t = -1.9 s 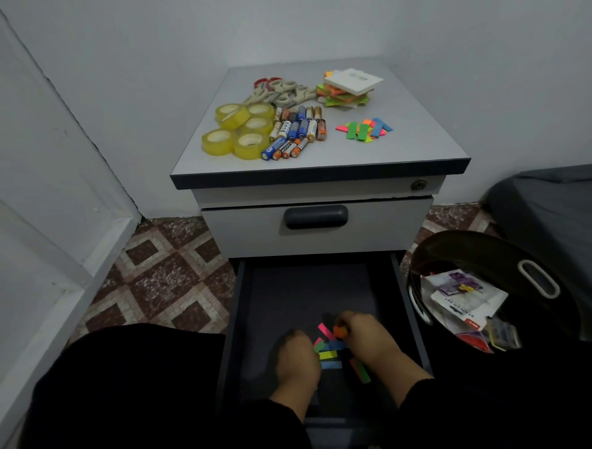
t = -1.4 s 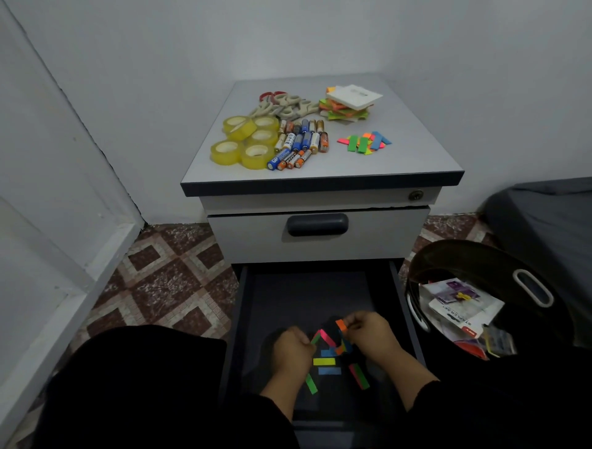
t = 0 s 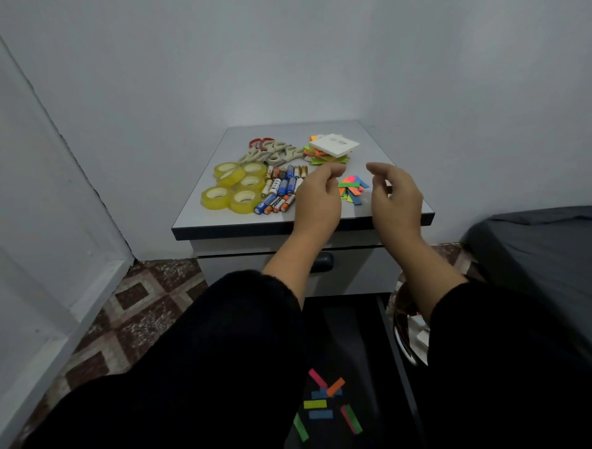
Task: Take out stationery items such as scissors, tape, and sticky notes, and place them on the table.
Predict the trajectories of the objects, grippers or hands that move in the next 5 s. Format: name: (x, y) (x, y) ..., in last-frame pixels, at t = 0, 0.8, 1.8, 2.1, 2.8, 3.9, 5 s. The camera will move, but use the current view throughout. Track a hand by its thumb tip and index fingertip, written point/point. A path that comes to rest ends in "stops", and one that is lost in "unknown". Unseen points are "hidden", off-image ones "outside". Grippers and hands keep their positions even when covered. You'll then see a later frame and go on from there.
yellow and pink sticky flags: (315, 404) (315, 404) (313, 385) (312, 380) (312, 377) (331, 185) (340, 184)
orange and green sticky flags: (351, 418) hidden (348, 409) (347, 407) (339, 402) (367, 187) (362, 190)
left hand: (330, 178)/(341, 166) (314, 406)/(319, 372) (300, 384)/(303, 384) (301, 376)/(303, 381) (304, 378)/(305, 381) (321, 192)/(325, 185) (294, 371)/(300, 370)
right hand: (381, 178)/(370, 164) (342, 401)/(330, 371) (345, 394)/(347, 403) (348, 396)/(348, 386) (339, 395)/(338, 382) (364, 187)/(368, 184) (330, 365)/(330, 356)

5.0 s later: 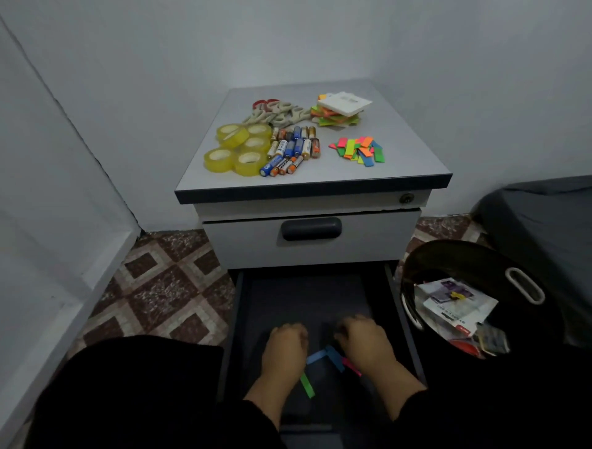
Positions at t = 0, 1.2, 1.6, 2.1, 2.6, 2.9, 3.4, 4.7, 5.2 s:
dark lower drawer: (318, 344) (318, 344) (318, 344) (318, 344) (318, 344) (318, 344) (318, 344) (317, 356) (317, 360)
blue and green sticky flags: (314, 358) hidden (311, 364) (315, 288) (340, 124) (352, 138) (357, 140) (338, 151) (338, 151)
blue and pink sticky flags: (341, 361) (347, 361) (359, 349) (338, 285) (365, 130) (362, 147) (364, 151) stops
left hand: (301, 334)/(307, 333) (301, 368)/(301, 370) (306, 367)/(302, 365) (324, 289)/(324, 290) (341, 129)/(341, 142) (337, 128)/(340, 133) (343, 135)/(352, 128) outside/(312, 424) outside/(311, 415)
right hand: (337, 329)/(337, 321) (363, 359)/(363, 355) (357, 347)/(363, 346) (336, 280)/(338, 275) (367, 127)/(366, 120) (372, 127)/(366, 122) (374, 129)/(365, 127) outside/(322, 426) outside/(328, 429)

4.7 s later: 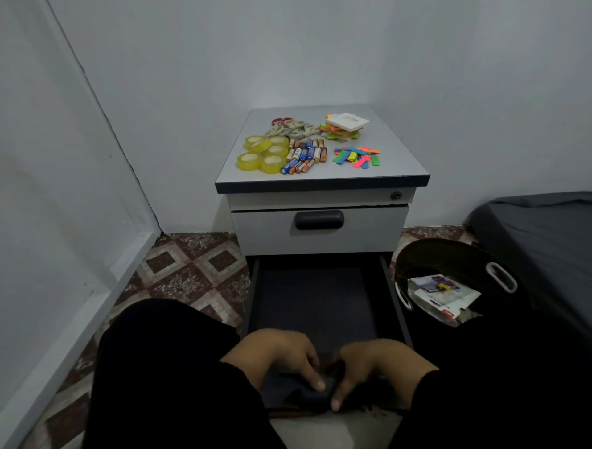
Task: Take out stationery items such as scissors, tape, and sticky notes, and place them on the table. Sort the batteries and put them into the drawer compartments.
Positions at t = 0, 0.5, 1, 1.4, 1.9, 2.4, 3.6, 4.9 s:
dark lower drawer: (322, 324) (322, 327) (322, 299) (322, 289) (320, 276) (321, 269) (325, 265) hidden
drawer with cardboard dividers: (319, 230) (319, 230) (319, 230) (319, 230) (319, 230) (319, 230) (319, 226) (319, 260)
left hand: (323, 387)/(317, 374) (314, 397)/(316, 369) (311, 325)/(310, 301) (300, 301)/(301, 297) (297, 283)/(302, 283) (313, 267)/(305, 250) (317, 246)/(316, 222) (287, 227)/(283, 217)
right hand: (333, 408)/(325, 378) (341, 404)/(330, 378) (335, 327)/(333, 305) (336, 303)/(345, 295) (325, 292)/(338, 271) (322, 286)/(326, 261) (343, 261)/(344, 254) (332, 229)/(338, 220)

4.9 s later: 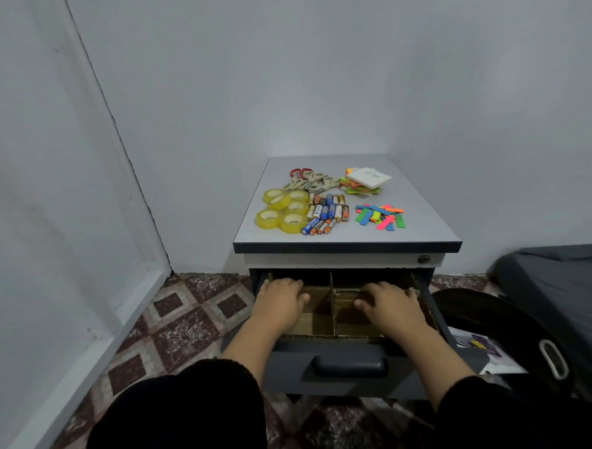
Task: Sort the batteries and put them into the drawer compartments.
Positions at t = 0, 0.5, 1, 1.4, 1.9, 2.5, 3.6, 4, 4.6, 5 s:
drawer with cardboard dividers: (340, 329) (339, 346) (339, 356) (338, 360) (340, 354) stops
blue battery: (310, 226) (310, 226) (310, 226) (310, 226) (310, 226) (310, 224) (308, 231) (309, 230) (288, 321) (293, 341)
left hand: (306, 291)/(301, 278) (303, 306)/(299, 311) (302, 321)/(293, 336) (301, 332)/(290, 350) (294, 265)/(297, 254) (303, 225)/(303, 225) (300, 230)/(300, 225) (300, 230)/(301, 224) (275, 325)/(279, 320) (281, 345)/(283, 344)
right hand: (355, 296)/(360, 284) (352, 309)/(366, 321) (356, 331)/(368, 344) (361, 344)/(367, 350) (345, 277)/(344, 261) (319, 244)/(308, 219) (333, 263)/(318, 236) (335, 263)/(320, 236) (318, 380)/(294, 366) (315, 369)/(308, 366)

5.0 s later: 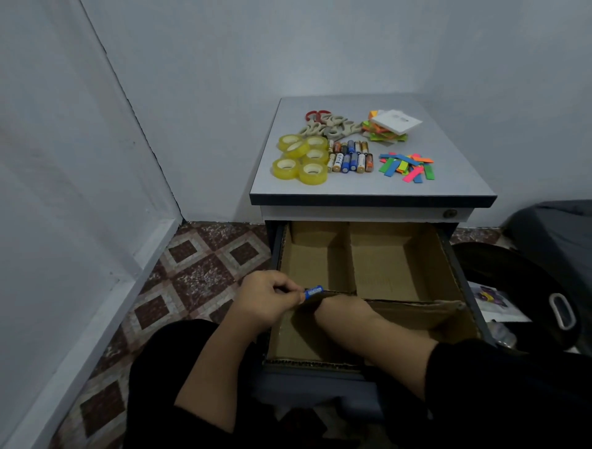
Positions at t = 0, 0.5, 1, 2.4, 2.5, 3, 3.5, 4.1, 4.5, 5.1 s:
blue battery: (313, 292) (314, 312) hidden hidden hidden hidden hidden hidden hidden hidden
left hand: (302, 296)/(304, 294) (309, 311)/(309, 318) (329, 339)/(322, 332) (333, 329)/(325, 338) (333, 343)/(322, 337) (334, 333)/(328, 324) (332, 341)/(325, 318) (334, 339)/(322, 328) (331, 334)/(320, 326) (335, 335)/(316, 338)
right hand: (333, 316)/(326, 313) (337, 279)/(330, 274) (375, 275)/(370, 274) (378, 274)/(374, 274) stops

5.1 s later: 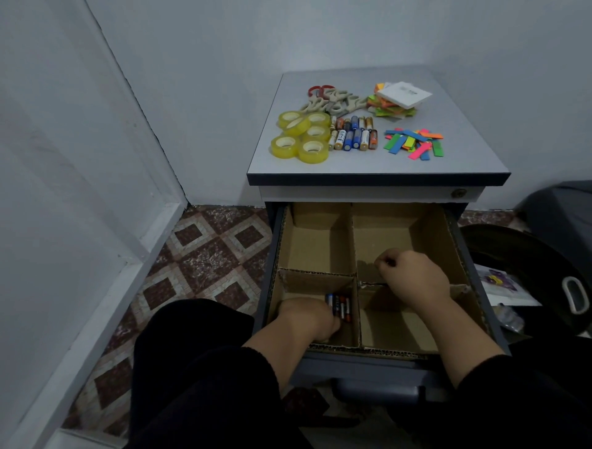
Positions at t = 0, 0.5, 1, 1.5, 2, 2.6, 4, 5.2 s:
orange and black battery: (373, 139) (373, 139) (373, 139) (373, 139) (373, 139) (373, 139) (381, 158) (377, 254)
left hand: (335, 317)/(316, 320) (343, 319)/(320, 316) (333, 326)/(317, 310) (323, 319)/(323, 302) (321, 323)/(322, 299) (353, 239)/(360, 241) (361, 164)/(355, 151) (338, 328)/(343, 320)
right hand: (380, 257)/(377, 258) (381, 257)/(377, 259) (380, 257)/(376, 259) (381, 258)/(376, 258) (381, 257)/(377, 258) (391, 209)/(390, 193) (378, 162)/(386, 137) (376, 257)/(377, 239)

